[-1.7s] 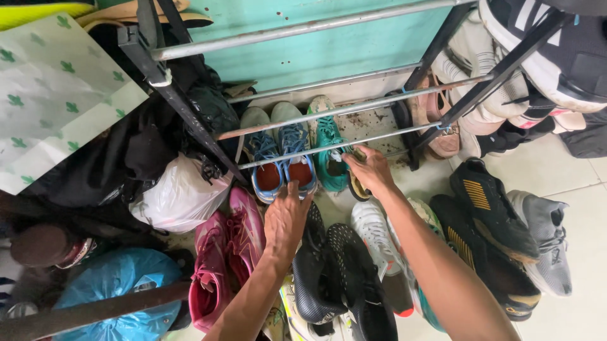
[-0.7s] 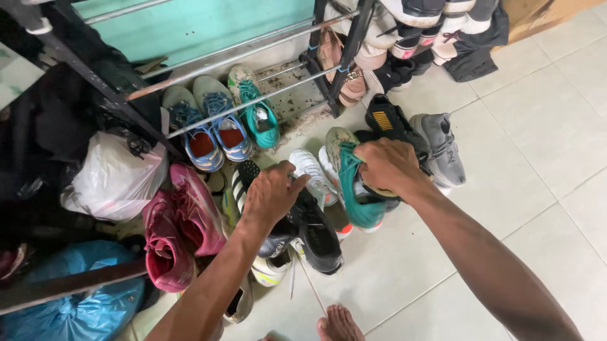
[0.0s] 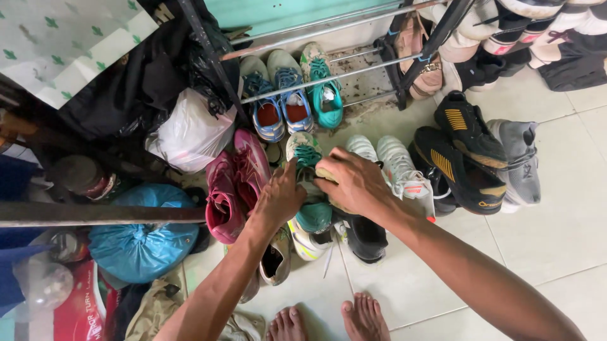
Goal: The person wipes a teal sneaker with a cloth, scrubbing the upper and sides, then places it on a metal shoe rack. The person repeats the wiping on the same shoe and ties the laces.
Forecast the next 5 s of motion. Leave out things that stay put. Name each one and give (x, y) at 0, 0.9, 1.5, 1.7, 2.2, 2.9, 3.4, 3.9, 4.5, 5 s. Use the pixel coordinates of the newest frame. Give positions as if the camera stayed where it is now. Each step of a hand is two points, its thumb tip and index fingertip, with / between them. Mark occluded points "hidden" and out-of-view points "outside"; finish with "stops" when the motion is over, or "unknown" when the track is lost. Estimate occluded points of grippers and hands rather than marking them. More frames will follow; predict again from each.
teal and cream sneaker: (310, 185) (311, 186) (322, 160) (327, 187) (333, 176) (338, 139) (336, 168) (334, 168) (328, 170) (324, 174)
yellow cloth with dark edge: (329, 176) (334, 190) (373, 118) (324, 160) (347, 133) (383, 98) (350, 113) (331, 97) (342, 114) (330, 114)
left hand: (300, 189)/(297, 160) (302, 187)/(304, 181) (292, 182)/(301, 146) (320, 203)/(311, 173) (327, 208)/(312, 177) (323, 190)/(315, 141) (332, 148)/(332, 120) (326, 151)/(319, 138) (311, 129)/(313, 121) (311, 150)/(310, 125)
right hand: (320, 181)/(323, 175) (325, 180)/(320, 178) (362, 109)/(374, 96) (316, 163)/(309, 149) (348, 135)/(346, 123) (371, 86)/(373, 84) (337, 111)/(337, 91) (319, 98)/(323, 91) (338, 94)/(334, 106) (318, 104)/(324, 101)

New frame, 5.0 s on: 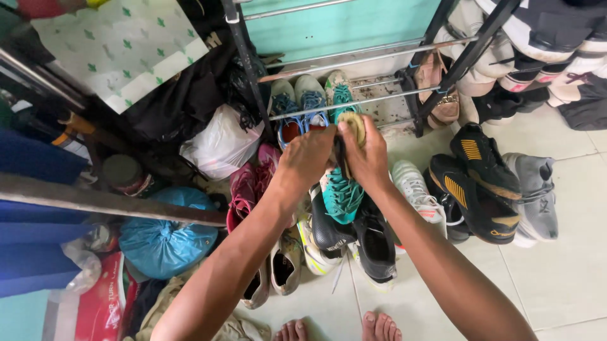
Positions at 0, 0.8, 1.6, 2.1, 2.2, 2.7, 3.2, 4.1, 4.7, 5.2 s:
teal and cream sneaker: (340, 189) (326, 191) (386, 191) (353, 198) (358, 200) (361, 194) (371, 190) (357, 164) (349, 160) (353, 164)
yellow cloth with dark edge: (350, 134) (332, 148) (336, 181) (355, 177) (366, 172) (385, 170) (388, 167) (387, 138) (372, 128) (372, 142)
left hand: (330, 166)/(331, 143) (319, 188)/(314, 159) (334, 213)/(323, 195) (340, 211)/(326, 194) (340, 211)/(328, 195) (333, 210)/(325, 192) (361, 209)/(354, 177) (356, 197)/(340, 158) (352, 182)/(336, 155) (384, 188)/(332, 111)
right hand: (340, 125)/(345, 123) (325, 141)/(322, 142) (331, 177)/(330, 160) (347, 179)/(354, 167) (359, 175)/(367, 164) (381, 168)/(388, 162) (382, 168)/(384, 161) (369, 141)/(377, 117) (351, 126)/(370, 112) (358, 129)/(363, 137)

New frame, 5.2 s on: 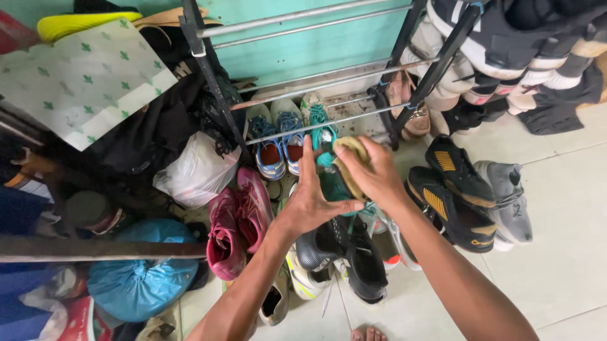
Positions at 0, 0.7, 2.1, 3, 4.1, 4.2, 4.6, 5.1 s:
teal and cream sneaker: (334, 185) (314, 207) (324, 218) (325, 203) stops
yellow cloth with dark edge: (351, 161) (312, 208) (336, 189) (311, 191) (342, 179) (327, 182) (353, 179) (363, 178)
left hand: (365, 207)/(309, 132) (318, 243)/(295, 195) (310, 239)/(297, 205) (328, 225)/(297, 172) (323, 227)/(308, 186) (317, 228)/(306, 186) (303, 227)/(291, 191) (299, 224)/(305, 193)
right hand: (336, 149)/(342, 156) (305, 211)/(305, 198) (333, 193)/(330, 182) (304, 188)/(299, 178) (339, 182)/(339, 173) (326, 187)/(323, 177) (349, 180)/(351, 170) (358, 175)/(364, 168)

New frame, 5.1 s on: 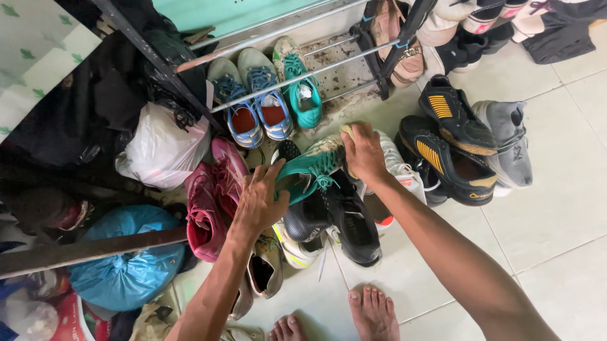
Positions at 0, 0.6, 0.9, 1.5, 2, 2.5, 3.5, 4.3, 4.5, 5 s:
teal and cream sneaker: (311, 170) (309, 172) (310, 167) (290, 178) (294, 178) (284, 181) (292, 181) (290, 180) (290, 179) (298, 176)
yellow cloth with dark edge: (348, 135) (348, 129) (356, 151) (290, 162) (277, 150) (285, 159) (282, 155) (293, 160) (292, 170) (304, 157)
left hand: (281, 197)/(284, 161) (276, 198)/(281, 161) (284, 192)/(272, 164) (290, 203)/(266, 161) (296, 196)/(263, 157) (294, 201)/(258, 157) (300, 205)/(264, 159) (300, 205)/(263, 158) (299, 206)/(262, 160) (302, 194)/(279, 169)
right hand: (343, 133)/(349, 124) (342, 128)/(346, 113) (349, 124)/(345, 132) (287, 165)/(285, 148) (285, 154)/(280, 147) (286, 158)/(280, 147) (289, 157)/(284, 149) (299, 163)/(296, 158) (295, 174)/(294, 168) (303, 162)/(308, 156)

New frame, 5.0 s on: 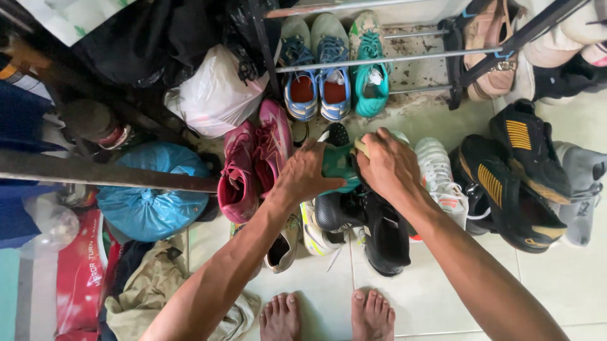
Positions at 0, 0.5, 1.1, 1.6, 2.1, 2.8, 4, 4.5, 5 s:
teal and cream sneaker: (347, 165) (353, 164) (365, 161) (371, 171) (362, 173) (357, 178) (349, 174) stops
yellow cloth with dark edge: (361, 148) (366, 164) (425, 169) (396, 159) (381, 165) (362, 158) (342, 158) (347, 157) (338, 154)
left hand: (347, 184)/(329, 152) (346, 192)/(330, 153) (344, 190)/(326, 151) (353, 201)/(345, 155) (352, 202)/(343, 158) (348, 204)/(336, 162) (352, 198)/(327, 132) (353, 197)/(327, 133) (351, 195)/(320, 131)
right hand: (360, 153)/(366, 148) (360, 168)/(363, 162) (421, 167)/(419, 160) (390, 150)/(396, 149) (375, 163)/(385, 161) (364, 160)/(361, 153) (342, 161)/(340, 154) (343, 148)/(340, 146) (346, 158)/(332, 139)

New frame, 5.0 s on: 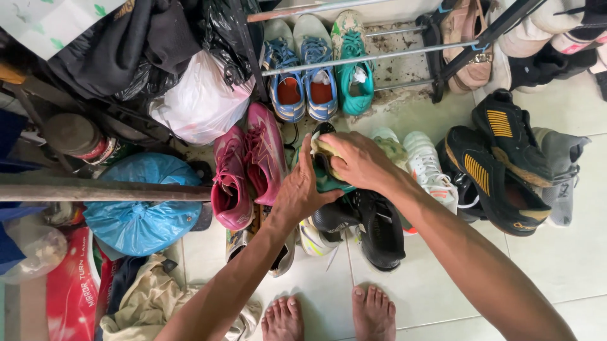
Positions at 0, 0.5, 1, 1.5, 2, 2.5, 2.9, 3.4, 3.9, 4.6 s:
teal and cream sneaker: (340, 172) (340, 174) (342, 173) (368, 160) (342, 166) (363, 172) (365, 169) (360, 172) (365, 164) (354, 173)
yellow cloth with dark edge: (328, 154) (330, 151) (318, 156) (325, 182) (359, 156) (379, 137) (384, 139) (365, 150) (394, 131) (368, 150)
left hand: (344, 194)/(309, 133) (339, 199)/(293, 144) (338, 199)/(289, 144) (320, 200)/(306, 146) (342, 189)/(324, 152) (336, 198)/(332, 157) (351, 200)/(334, 162) (351, 200)/(336, 163) (347, 197)/(334, 157) (344, 202)/(332, 161)
right hand: (336, 158)/(321, 140) (342, 156)/(324, 136) (316, 159)/(309, 145) (319, 183)/(311, 167) (349, 161)/(350, 143) (370, 139)/(378, 114) (380, 138)/(381, 117) (368, 153)/(357, 142) (391, 126)/(394, 106) (362, 147)/(367, 133)

